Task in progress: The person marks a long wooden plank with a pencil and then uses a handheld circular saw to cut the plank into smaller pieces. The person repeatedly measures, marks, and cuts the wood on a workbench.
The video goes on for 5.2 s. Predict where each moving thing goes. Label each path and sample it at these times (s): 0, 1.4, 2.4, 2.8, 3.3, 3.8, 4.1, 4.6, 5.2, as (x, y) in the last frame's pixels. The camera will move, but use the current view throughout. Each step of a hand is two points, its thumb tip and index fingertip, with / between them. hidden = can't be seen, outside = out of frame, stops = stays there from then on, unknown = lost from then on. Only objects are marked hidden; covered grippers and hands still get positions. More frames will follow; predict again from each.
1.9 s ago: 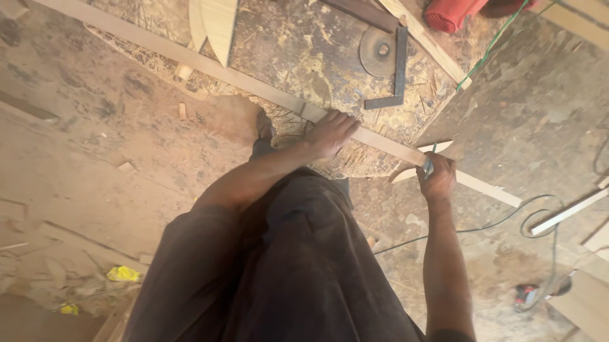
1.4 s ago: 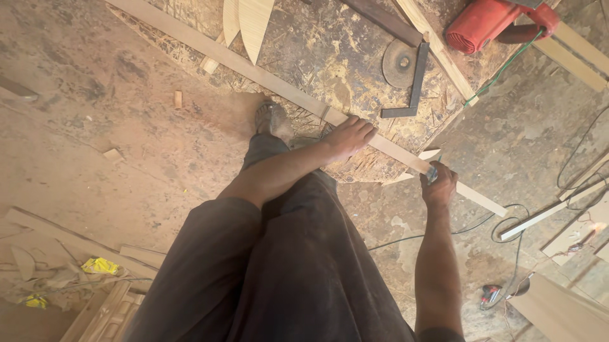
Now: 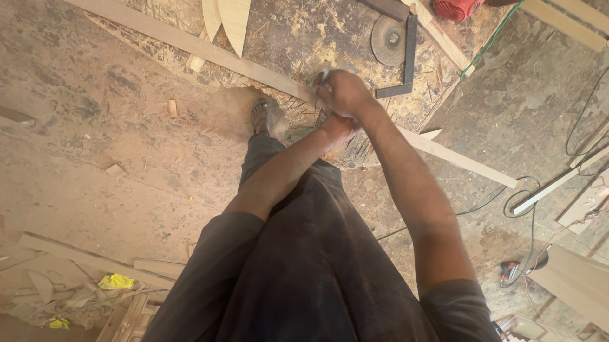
long wooden plank: (290, 87) (378, 128) (398, 137) (404, 141) (406, 143) (400, 142) stops
short wooden strip: (366, 116) (393, 134) (351, 120) (363, 126) (368, 129) (363, 128) (366, 127) (360, 125) (358, 124)
green pencil: (324, 77) (444, 157) (417, 145) (420, 145) (420, 147) (414, 144) (416, 144) (417, 144) (434, 167)
left hand: (357, 116)/(364, 113) (330, 120)/(344, 107) (322, 120)/(329, 103) (348, 126)/(362, 115) (347, 130)/(361, 116) (345, 127)/(356, 115) (372, 145)/(383, 124) (375, 142)/(389, 127) (377, 141)/(393, 127)
right hand: (317, 88)/(320, 88) (441, 159)/(450, 147) (402, 155)/(417, 138) (406, 154)/(419, 138) (410, 152)/(421, 139) (404, 151)/(414, 137) (407, 152)/(415, 138) (409, 151)/(416, 138) (432, 157)/(427, 149)

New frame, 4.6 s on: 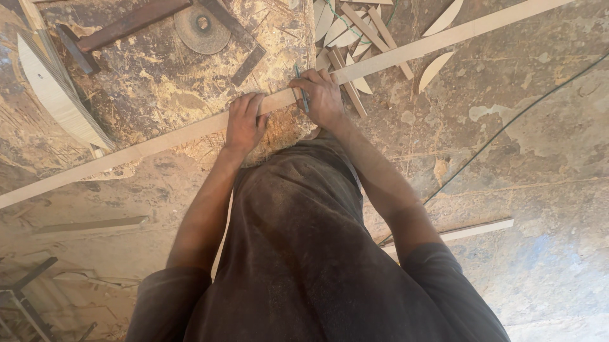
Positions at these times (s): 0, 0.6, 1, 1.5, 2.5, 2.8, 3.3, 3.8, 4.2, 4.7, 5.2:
long wooden plank: (287, 97) (289, 95) (286, 97) (287, 96) (236, 100) (207, 108) (210, 106) (194, 114) (133, 134) (133, 135) (155, 130)
short wooden strip: (222, 121) (222, 120) (218, 122) (215, 123) (206, 111) (207, 108) (208, 106) (192, 115) (160, 124) (166, 121) (198, 115)
green pencil: (302, 89) (335, 100) (307, 98) (304, 97) (279, 81) (274, 78) (271, 80) (200, 75) (106, 137) (110, 126) (178, 96)
left hand: (266, 116)/(263, 94) (265, 114)/(262, 94) (266, 114)/(262, 94) (265, 114)/(262, 93) (228, 119)/(210, 93) (182, 121)/(177, 106) (180, 118)/(175, 106) (180, 122)/(173, 106) (180, 116)/(174, 101) (176, 117)/(167, 97) (183, 126)/(177, 106)
right hand: (300, 101)/(292, 86) (319, 93)/(314, 86) (297, 95)/(299, 95) (295, 97)/(299, 91) (279, 92)/(263, 76) (274, 91)/(260, 75) (273, 93)/(258, 77) (190, 82)/(195, 79) (111, 148)/(123, 140) (113, 139)/(124, 131) (170, 98)/(170, 92)

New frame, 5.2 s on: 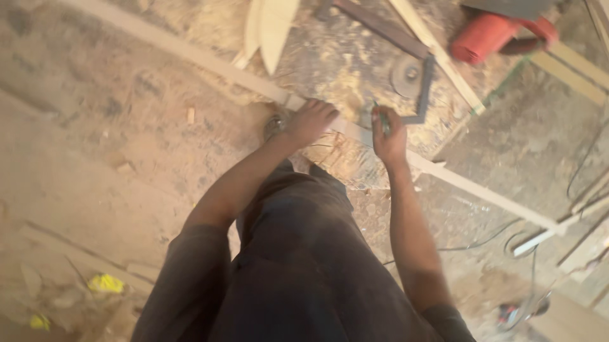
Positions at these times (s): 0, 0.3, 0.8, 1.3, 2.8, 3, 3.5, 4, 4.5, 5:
long wooden plank: (295, 103) (350, 135) (394, 159) (412, 165) (343, 133) (346, 134) stops
short wooden strip: (347, 128) (350, 135) (384, 153) (348, 138) (278, 107) (281, 107) (286, 110) stops
green pencil: (383, 119) (394, 157) (435, 173) (430, 171) (372, 148) (365, 139) (362, 135) stops
left hand: (323, 122)/(338, 108) (314, 133)/(326, 113) (327, 138)/(343, 124) (364, 151)/(370, 134) (292, 119)/(302, 106) (294, 120)/(305, 105) (300, 119)/(306, 110) (296, 119)/(302, 111) (296, 121)/(305, 110) (299, 120)/(309, 109)
right hand: (376, 114)/(375, 109) (383, 161)/(394, 145) (422, 181)/(432, 168) (421, 177)/(428, 166) (359, 148)/(372, 139) (349, 146)/(363, 131) (350, 147)/(361, 129) stops

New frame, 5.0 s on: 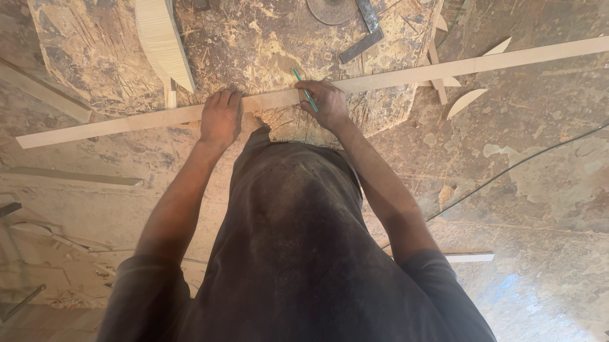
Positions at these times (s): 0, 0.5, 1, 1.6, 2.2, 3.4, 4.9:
long wooden plank: (293, 97) (296, 98) (301, 95) (302, 96) (292, 83) (139, 89) (285, 90)
short wooden strip: (215, 109) (218, 110) (218, 109) (217, 111) (230, 94) (246, 78) outside
green pencil: (305, 90) (305, 90) (328, 95) (316, 117) (312, 87) (99, 87) (420, 113)
left hand: (236, 109)/(239, 94) (237, 110)/(239, 92) (237, 108)/(238, 93) (237, 110)/(237, 92) (255, 105)/(248, 86) (251, 82)/(244, 71) outside
right hand: (298, 107)/(297, 85) (299, 106)/(298, 86) (322, 88)/(317, 88) (307, 113)/(309, 108) (305, 90)/(304, 81) (108, 100)/(116, 95) (404, 103)/(401, 101)

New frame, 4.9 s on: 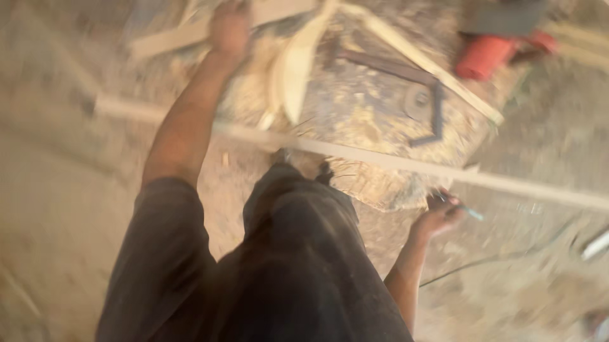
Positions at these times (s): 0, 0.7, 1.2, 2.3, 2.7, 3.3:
long wooden plank: (352, 154) (414, 176) (421, 174) (402, 183) (400, 181) (402, 186)
short wooden strip: (221, 25) (224, 6) (224, 6) hidden hidden hidden
red circular saw: (500, 43) (500, 43) (500, 43) outside outside outside
left hand: (248, 7)/(246, 0) (395, 193)/(406, 177) (409, 180)/(416, 166) (386, 183)/(382, 164) (446, 195)/(447, 177) (405, 201)/(411, 184)

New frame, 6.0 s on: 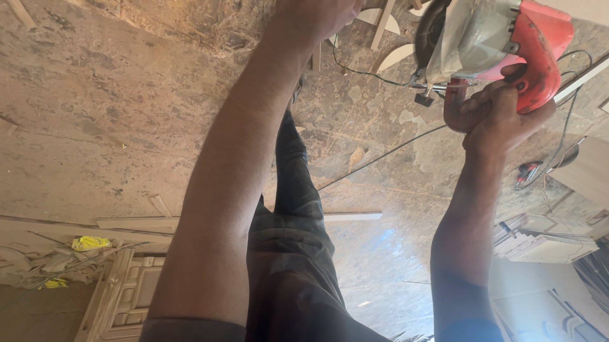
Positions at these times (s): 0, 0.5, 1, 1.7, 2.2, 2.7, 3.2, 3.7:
long wooden plank: hidden hidden hidden outside outside outside outside (229, 7)
red circular saw: (493, 52) (493, 45) (488, 39) (483, 62) (488, 117) (464, 160) (457, 200) (439, 212)
right hand: (502, 85)/(523, 72) (501, 82)/(515, 68) (497, 78)/(503, 63) (498, 86)/(502, 71) (494, 134)/(498, 125) (475, 178)/(480, 169) (465, 221)/(471, 215) (446, 238)/(449, 230)

